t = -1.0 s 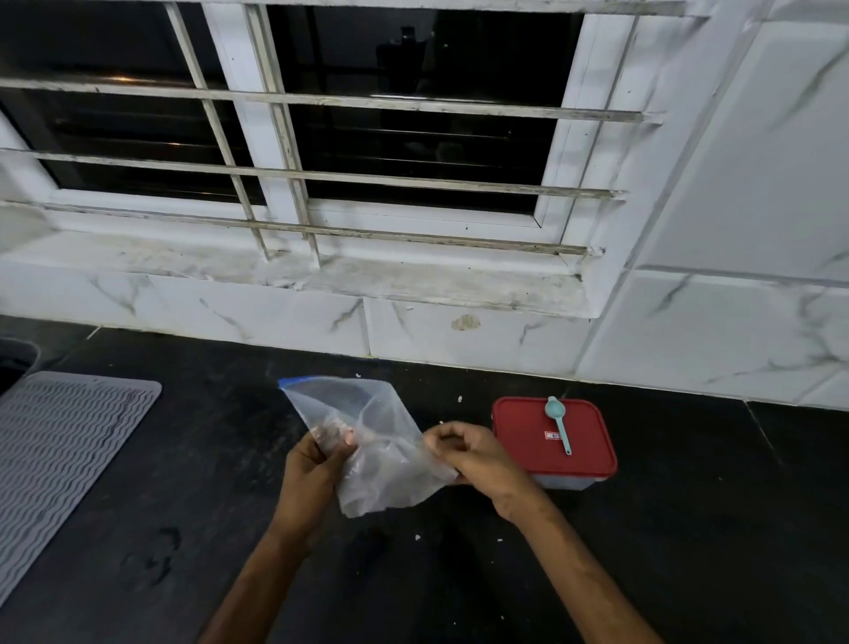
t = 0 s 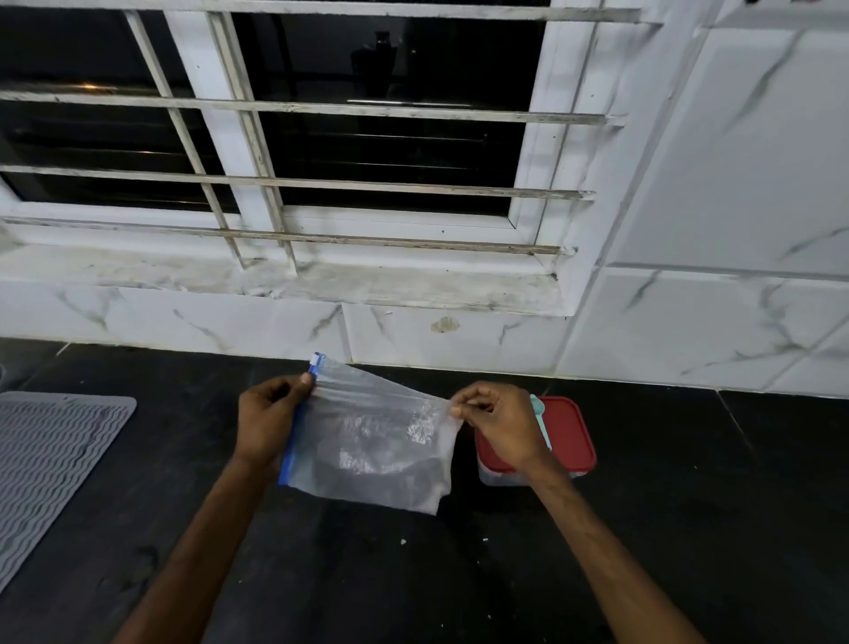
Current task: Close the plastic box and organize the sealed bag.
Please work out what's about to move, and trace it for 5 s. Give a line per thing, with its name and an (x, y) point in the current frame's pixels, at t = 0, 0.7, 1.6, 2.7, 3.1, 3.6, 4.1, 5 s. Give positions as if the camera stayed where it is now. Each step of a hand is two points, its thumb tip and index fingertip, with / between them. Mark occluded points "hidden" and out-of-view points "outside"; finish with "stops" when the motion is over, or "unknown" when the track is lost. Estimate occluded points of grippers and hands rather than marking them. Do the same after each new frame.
clear zip bag with blue seal: (369, 438) (347, 424) (413, 445) (378, 419) (380, 414) (401, 435) (410, 450) (406, 441)
plastic box with red lid: (547, 441) (547, 441) (547, 441) (547, 441) (547, 441) (547, 441) (547, 441) (522, 432)
left hand: (314, 378)/(322, 387) (260, 383)/(270, 386) (379, 385)/(382, 378) (323, 342)/(327, 340) (378, 342)/(379, 335) (383, 433)/(364, 392) (403, 475)/(384, 463) (406, 459)/(404, 425)
right hand: (450, 410)/(449, 404) (437, 423)/(433, 419) (441, 373)/(457, 360) (457, 376)/(457, 380) (393, 393)/(402, 380) (432, 427)/(426, 433) (447, 471)/(437, 470) (510, 425)/(532, 390)

